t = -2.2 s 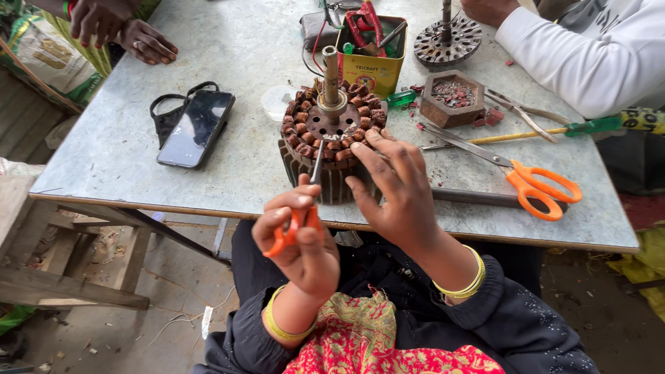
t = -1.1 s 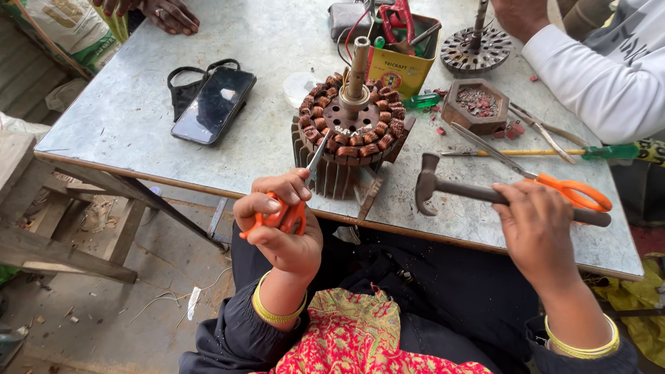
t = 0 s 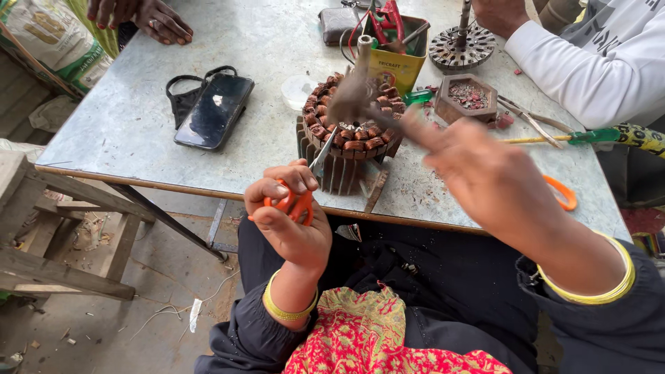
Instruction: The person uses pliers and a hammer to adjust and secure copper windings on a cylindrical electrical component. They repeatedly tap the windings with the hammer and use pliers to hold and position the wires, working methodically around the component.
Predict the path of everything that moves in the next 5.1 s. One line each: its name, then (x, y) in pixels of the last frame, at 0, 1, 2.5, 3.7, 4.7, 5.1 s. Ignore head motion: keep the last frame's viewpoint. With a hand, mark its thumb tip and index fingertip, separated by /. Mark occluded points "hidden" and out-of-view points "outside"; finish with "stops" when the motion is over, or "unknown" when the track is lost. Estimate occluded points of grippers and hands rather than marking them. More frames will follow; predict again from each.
small orange-handled scissors: (303, 187) (310, 185) (306, 183) (334, 194) (334, 196) (275, 224)
claw hammer: (400, 123) (519, 59) (425, 135) (417, 136) (418, 128) (425, 138)
left hand: (262, 217)/(282, 193) (280, 220)/(297, 194) (242, 185)/(266, 172) (322, 243)/(326, 223) (323, 233)/(336, 216) (194, 298)/(254, 261)
right hand: (429, 162)/(421, 103) (481, 125)/(490, 67) (443, 177)/(437, 128) (448, 181)/(437, 169) (444, 170)/(434, 116) (434, 176)/(434, 129)

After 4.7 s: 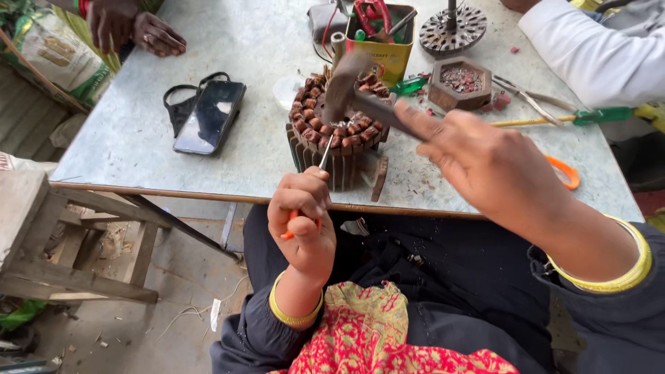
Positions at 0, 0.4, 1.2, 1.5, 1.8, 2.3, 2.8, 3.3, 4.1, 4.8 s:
small orange-handled scissors: (312, 190) (251, 221) (248, 201) (307, 206) (408, 230) (435, 233) (427, 261) (420, 251) (409, 199) (416, 178)
claw hammer: (395, 116) (407, 126) (471, 175) (460, 169) (475, 169) stops
left hand: (298, 227)/(318, 209) (172, 295)/(232, 257) (200, 244)/(241, 205) (258, 259)/(289, 230) (442, 287)/(438, 261) (441, 330)/(440, 232) (402, 226)/(405, 231) (324, 182)/(333, 177) (349, 167)/(301, 88) (355, 175)/(294, 94)
right hand: (427, 157)/(410, 103) (420, 164)/(415, 116) (482, 198)/(481, 168) (468, 183)/(458, 160) (420, 267)/(418, 245) (436, 263)/(413, 233) (462, 292)/(409, 274) (448, 284)/(401, 263) (422, 226)/(403, 214) (430, 194)/(406, 203)

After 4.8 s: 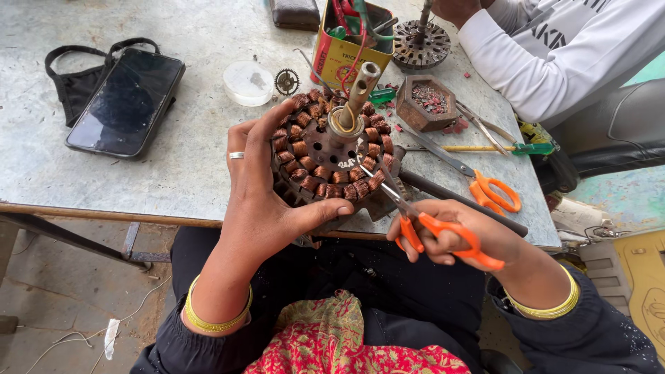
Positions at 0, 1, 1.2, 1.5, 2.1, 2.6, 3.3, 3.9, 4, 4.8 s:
small orange-handled scissors: (410, 213) (403, 217) (403, 215) (402, 218) (395, 218) (403, 213) (398, 217) (403, 209) (400, 210) (420, 244)
left hand: (354, 212)/(286, 105) (352, 212)/(273, 98) (349, 210)/(269, 96) (349, 212)/(269, 100) (348, 209)/(270, 97) (348, 205)/(271, 96) (347, 207)/(272, 96) (348, 205)/(275, 96) stops
right hand: (439, 241)/(390, 235) (414, 252)/(386, 234) (426, 253)/(386, 235) (421, 249)/(384, 238) (386, 251)/(378, 237) (434, 232)/(386, 236) (389, 245)/(384, 239) (408, 243)/(389, 237) (394, 245)/(389, 236) (436, 285)/(403, 270)

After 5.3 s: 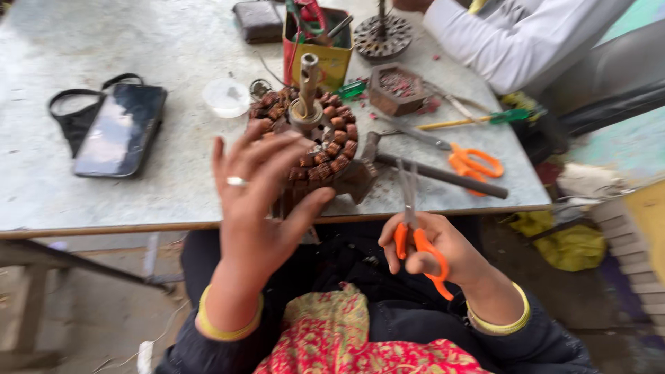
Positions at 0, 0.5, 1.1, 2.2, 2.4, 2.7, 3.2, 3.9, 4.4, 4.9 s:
small orange-handled scissors: (412, 223) (388, 221) (404, 228) (376, 194) (376, 197) (381, 197) (372, 185) (367, 180) (377, 191) (413, 233)
left hand: (327, 193)/(305, 150) (349, 178)/(354, 154) (345, 176)/(348, 155) (340, 177)/(338, 163) (340, 177)/(336, 161) (340, 176)/(338, 162) (341, 177)/(337, 163) (338, 180)/(334, 164) (340, 176)/(337, 163) (343, 186)/(329, 152)
right hand: (415, 265)/(385, 244) (388, 253)/(379, 247) (409, 266)/(395, 251) (391, 219)/(371, 227) (373, 225)/(375, 231) (373, 223)/(380, 229) (381, 199)/(370, 225) (390, 189)/(365, 217) (369, 218)/(375, 218) (398, 267)/(401, 253)

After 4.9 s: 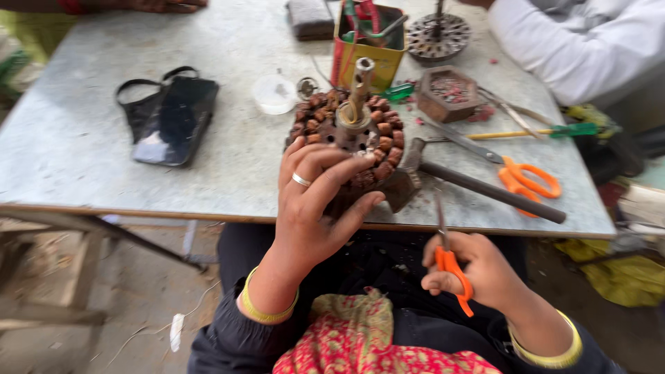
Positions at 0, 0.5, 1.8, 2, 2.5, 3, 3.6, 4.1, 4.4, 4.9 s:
small orange-handled scissors: (445, 247) (468, 236) (446, 250) (500, 228) (511, 204) (512, 205) (513, 203) (506, 204) (463, 215) (444, 207)
black smartphone: (177, 121) (177, 121) (177, 121) (177, 121) (189, 111) (205, 102) (187, 103) (167, 109) stops
left hand: (379, 194)/(368, 160) (208, 133)/(124, 109) (427, 268)/(408, 176) (236, 127)/(157, 92) (210, 144)/(137, 112) (208, 148)/(179, 89) (198, 135)/(133, 88) (290, 135)/(200, 66) (393, 184)/(324, 89) (371, 180)/(308, 72)
right hand: (426, 280)/(429, 266) (443, 264)/(447, 245) (440, 260)/(451, 223) (480, 235)/(502, 199) (483, 221)/(507, 201) (482, 221)/(508, 202) (485, 218)/(511, 187) (489, 232)/(503, 189) (463, 253)/(456, 217) (463, 239)/(432, 228)

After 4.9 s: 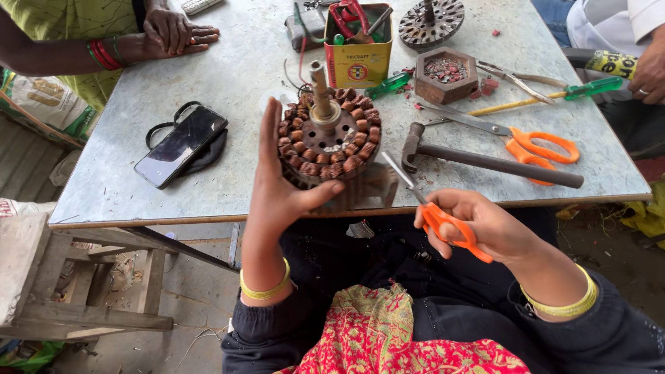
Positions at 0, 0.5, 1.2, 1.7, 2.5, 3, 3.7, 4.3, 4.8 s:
small orange-handled scissors: (425, 204) (411, 205) (389, 218) (385, 217) (395, 210) (394, 207) (380, 211) (372, 215) (384, 209)
right hand: (442, 234)/(420, 226) (435, 226)/(410, 229) (388, 253)/(386, 231) (386, 251)/(381, 233) (419, 227)/(389, 237) (407, 221)/(384, 232) (388, 231)/(376, 235) (368, 237)/(363, 232) (398, 222)/(375, 219)

